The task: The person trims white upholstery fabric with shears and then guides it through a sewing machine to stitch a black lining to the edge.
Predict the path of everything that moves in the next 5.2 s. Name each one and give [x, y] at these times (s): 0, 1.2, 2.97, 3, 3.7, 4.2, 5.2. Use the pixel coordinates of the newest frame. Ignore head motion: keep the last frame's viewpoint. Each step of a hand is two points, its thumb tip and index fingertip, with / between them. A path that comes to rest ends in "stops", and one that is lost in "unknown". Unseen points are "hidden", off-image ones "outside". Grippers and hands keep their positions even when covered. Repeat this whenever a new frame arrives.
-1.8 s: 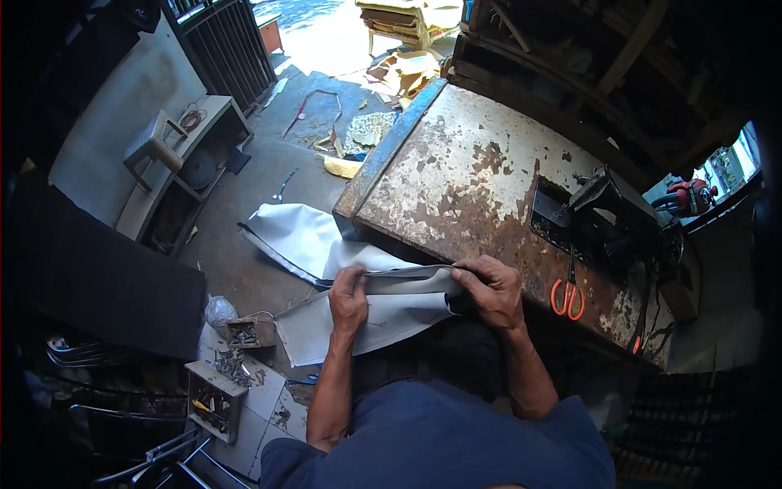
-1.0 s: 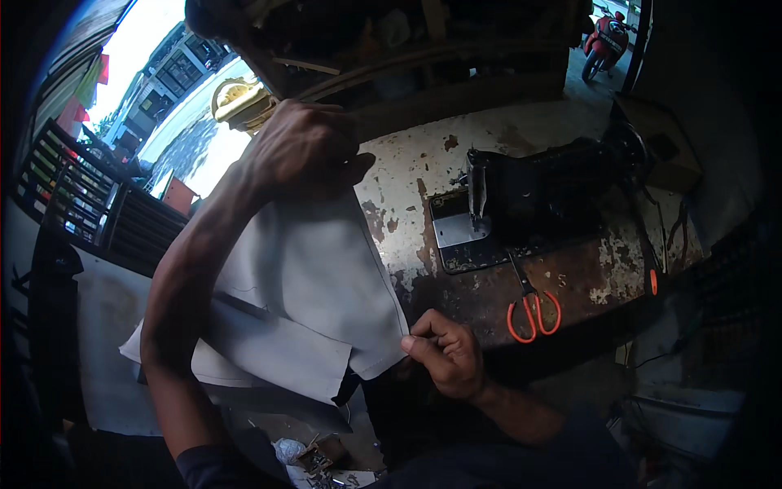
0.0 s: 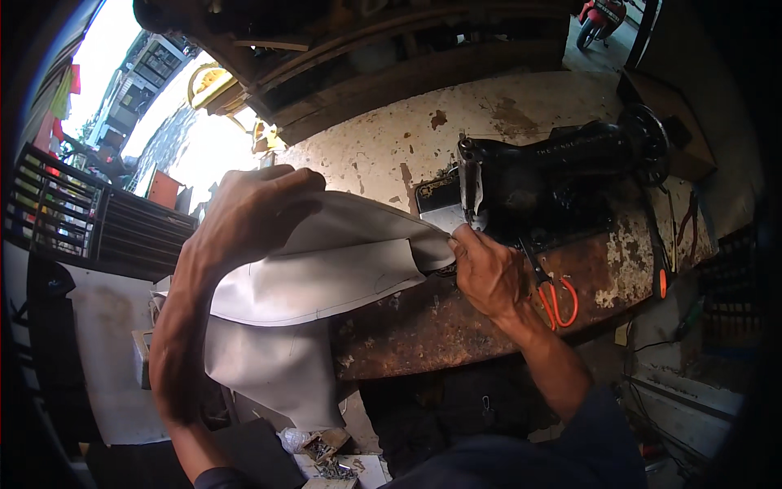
white upholstery fabric cover with black lining: [299, 281] [343, 279] [350, 246] [350, 246] [348, 246] [346, 247] [361, 264]
sewing machine handwheel: [644, 144] [644, 144] [644, 144] [644, 144] [668, 157] [665, 153] [649, 145]
left hand: [318, 205]/[322, 191] [465, 285]/[471, 239] [458, 273]/[472, 242] [459, 273]/[472, 242] [460, 270]/[478, 243] [460, 268]/[475, 243] [467, 304]/[479, 269]
right hand: [459, 246]/[466, 246] [497, 313]/[503, 317] [485, 282]/[491, 278] [486, 283]/[491, 279] [645, 91]/[653, 98] [674, 115]/[665, 119] [509, 296]/[499, 279]

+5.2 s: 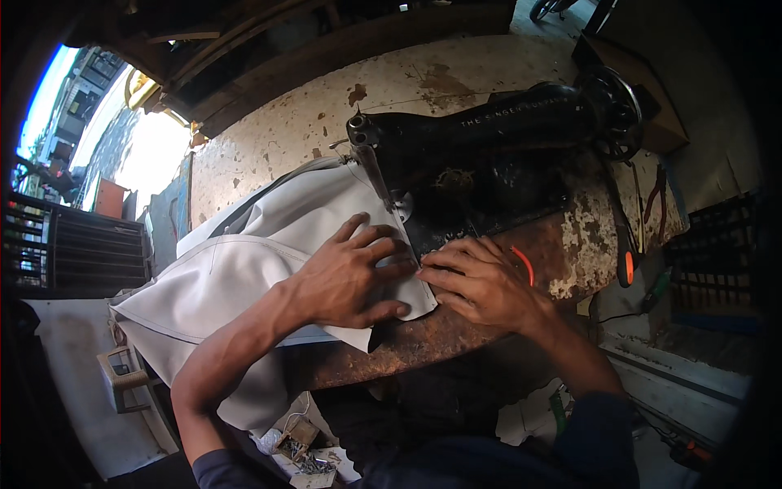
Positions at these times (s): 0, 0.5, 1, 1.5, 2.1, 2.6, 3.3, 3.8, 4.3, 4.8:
white upholstery fabric cover with black lining: [266, 271] [254, 293] [247, 292] [244, 290] [246, 289] [254, 290] [255, 279] [247, 269] [242, 256] [242, 249]
left hand: [393, 304]/[404, 262] [384, 289]/[402, 263] [378, 272]/[389, 248] [389, 282]/[399, 255] [399, 305]/[409, 264] [401, 317]/[409, 272] [393, 302]/[405, 256] [385, 288]/[400, 239] [378, 279]/[394, 236] [373, 264]/[392, 232]
right hand: [441, 292]/[427, 274] [437, 268]/[424, 256] [404, 277]/[398, 260] [413, 281]/[405, 270] [429, 296]/[419, 287] [436, 302]/[420, 289] [432, 287]/[416, 273] [426, 271]/[413, 258] [420, 257]/[405, 246] [418, 240]/[402, 228]

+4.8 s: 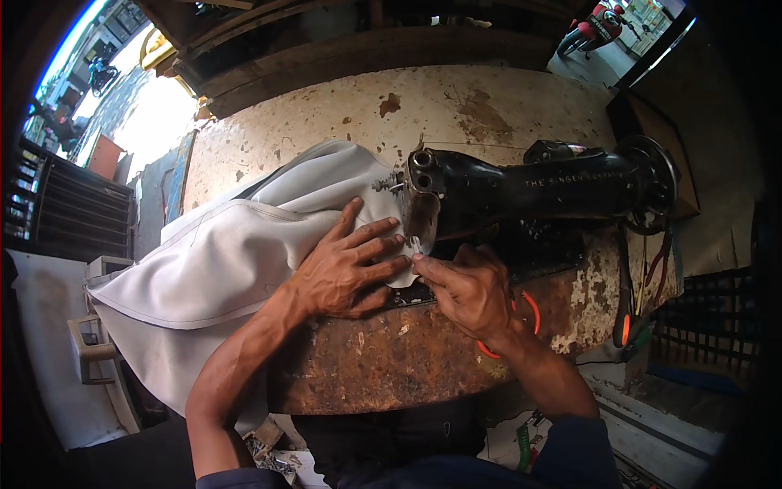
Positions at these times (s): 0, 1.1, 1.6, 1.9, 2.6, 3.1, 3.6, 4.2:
white upholstery fabric cover with black lining: [242, 254] [236, 238] [231, 235] [232, 235] [221, 236] [215, 241] [193, 268] [165, 312]
orange-handled shears: [519, 312] [519, 312] [519, 312] [519, 312] [519, 312] [498, 312] [344, 308] [457, 295]
left hand: [380, 291]/[406, 263] [382, 265]/[401, 247] [379, 253]/[398, 236] [388, 271]/[406, 255] [379, 241]/[398, 229] [356, 213]/[361, 197] [305, 231]/[300, 224] [273, 263]/[271, 252]
right hand: [433, 276]/[420, 262] [445, 255]/[437, 232] [436, 164]/[410, 166] [449, 165]/[418, 159] [471, 129]/[409, 153] [506, 320]/[518, 275] [365, 272]/[339, 286] [453, 304]/[476, 264]

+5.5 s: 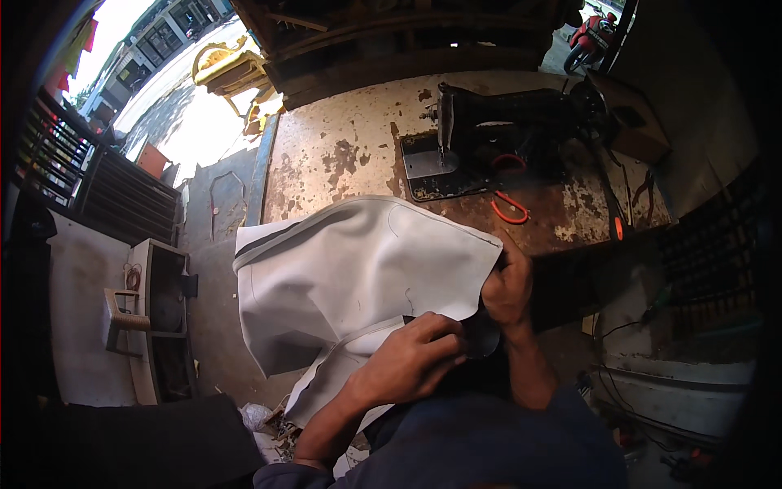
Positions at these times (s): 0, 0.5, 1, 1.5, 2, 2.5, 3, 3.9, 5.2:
white upholstery fabric cover with black lining: [354, 287] [328, 323] [296, 340] [280, 363] [299, 395] [297, 396] [296, 401] [302, 413] [302, 414]
left hand: [453, 362]/[459, 349] [420, 367]/[396, 344] [352, 336]/[349, 326] [264, 351]/[259, 343] [286, 375]/[284, 343] [277, 371]/[277, 341] [313, 415]/[286, 352] [300, 373]/[289, 342] [307, 375]/[304, 355]
right hand: [481, 255]/[474, 246] [414, 280]/[413, 266] [394, 300]/[386, 284] [315, 359]/[298, 340] [330, 351]/[331, 345] [327, 347]/[312, 348] [310, 353]/[303, 349] [304, 362]/[294, 359] [308, 366]/[299, 354]

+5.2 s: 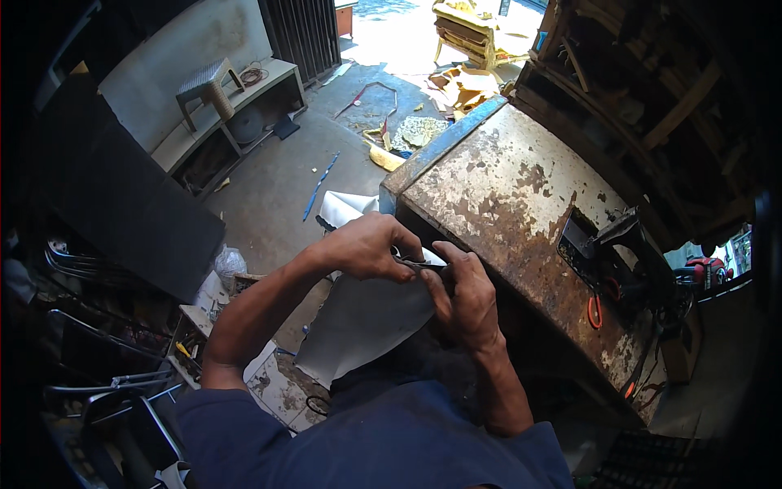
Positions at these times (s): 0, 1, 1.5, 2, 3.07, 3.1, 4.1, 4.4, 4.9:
white upholstery fabric cover with black lining: [364, 303] [381, 299] [385, 296] [389, 295] [386, 307] stops
left hand: [409, 278]/[414, 262] [409, 258]/[416, 225] [413, 244]/[408, 239] [418, 213]/[414, 205] [440, 283]/[441, 267] [439, 283]/[441, 267] stops
right hand: [427, 272]/[435, 257] [445, 274]/[448, 269] [447, 272]/[453, 269] [459, 272]/[464, 270] [453, 281]/[457, 275] [452, 282]/[456, 276] [451, 293]/[456, 277] [458, 295]/[461, 284] [445, 290]/[454, 272]

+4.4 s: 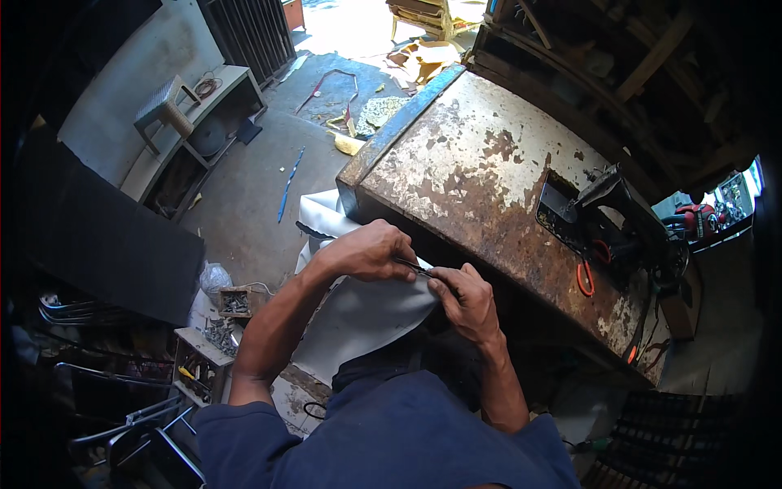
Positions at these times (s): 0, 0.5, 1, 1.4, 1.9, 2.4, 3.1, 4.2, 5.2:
left hand: [409, 281]/[413, 266] [409, 277]/[414, 262] [403, 279]/[408, 265] [400, 274]/[403, 259] [393, 251]/[399, 236] [399, 279]/[406, 265] [399, 290]/[406, 275] [389, 275]/[391, 266] [393, 275]/[395, 267]
right hand: [431, 283]/[434, 271] [418, 280]/[424, 260] [418, 279]/[418, 265] [419, 275]/[421, 266] [422, 268]/[424, 262] [407, 290]/[404, 277] [408, 283]/[409, 278] [399, 296]/[402, 290] [414, 281]/[416, 270]

